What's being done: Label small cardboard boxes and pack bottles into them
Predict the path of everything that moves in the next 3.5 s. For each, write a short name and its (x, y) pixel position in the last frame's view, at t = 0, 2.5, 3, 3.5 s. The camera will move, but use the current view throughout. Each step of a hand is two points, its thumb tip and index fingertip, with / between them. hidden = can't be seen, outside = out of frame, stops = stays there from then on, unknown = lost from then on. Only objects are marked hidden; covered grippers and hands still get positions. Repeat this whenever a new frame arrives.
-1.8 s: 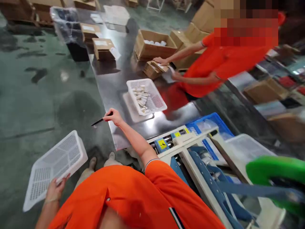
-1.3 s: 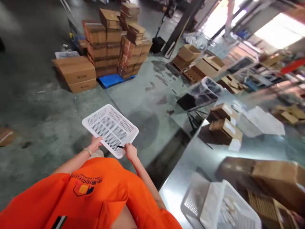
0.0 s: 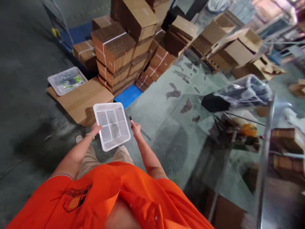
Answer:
empty white perforated plastic basket: (112, 126) (109, 114) stops
black utility knife: (132, 120) hidden hidden (81, 103)
left hand: (103, 128)/(101, 126) (46, 98)/(49, 97) (42, 100)/(47, 100) (42, 99)/(47, 98)

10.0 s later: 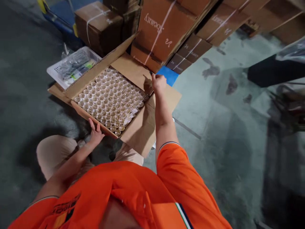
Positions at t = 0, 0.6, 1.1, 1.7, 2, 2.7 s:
black utility knife: (157, 92) (152, 76) stops
left hand: (109, 134)/(100, 123) (115, 109)/(113, 101) (119, 120)/(122, 103) (120, 111)/(122, 103) (118, 114)/(123, 105) (119, 111)/(125, 104)

